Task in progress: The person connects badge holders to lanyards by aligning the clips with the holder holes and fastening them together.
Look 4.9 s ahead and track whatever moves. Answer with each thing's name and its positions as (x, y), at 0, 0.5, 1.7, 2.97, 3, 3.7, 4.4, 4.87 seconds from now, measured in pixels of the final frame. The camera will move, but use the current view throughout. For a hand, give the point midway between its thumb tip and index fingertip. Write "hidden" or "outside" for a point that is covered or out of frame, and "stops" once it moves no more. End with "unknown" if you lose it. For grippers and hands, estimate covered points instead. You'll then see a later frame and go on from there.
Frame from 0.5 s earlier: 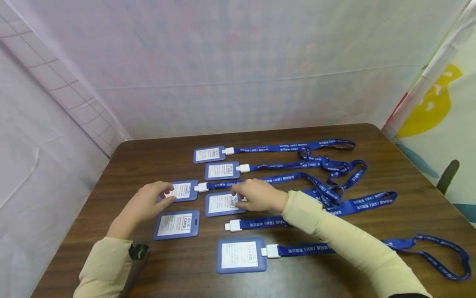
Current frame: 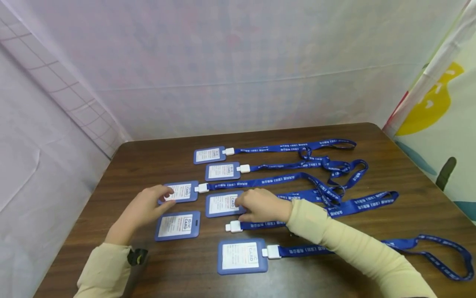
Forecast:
blue lanyard with white clip: (339, 209) (338, 209) (338, 209) (336, 210) (336, 210) (333, 211) (330, 211) (329, 211)
left hand: (173, 198) (175, 199) (179, 222) (178, 226) stops
right hand: (236, 214) (236, 225) (231, 228) (229, 228) (229, 228) (226, 229) (224, 229) (222, 229)

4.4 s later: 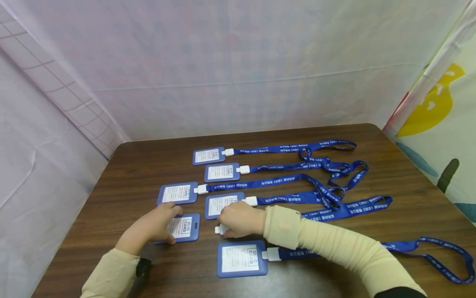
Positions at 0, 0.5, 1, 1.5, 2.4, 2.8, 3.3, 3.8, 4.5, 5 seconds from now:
blue lanyard with white clip: (331, 214) (330, 214) (328, 215) (327, 215) (324, 216) (322, 216) (322, 215) stops
right hand: (223, 231) (222, 231) (220, 231) (217, 231) (213, 229) (211, 229) (209, 228) (209, 228) (206, 227) (204, 227)

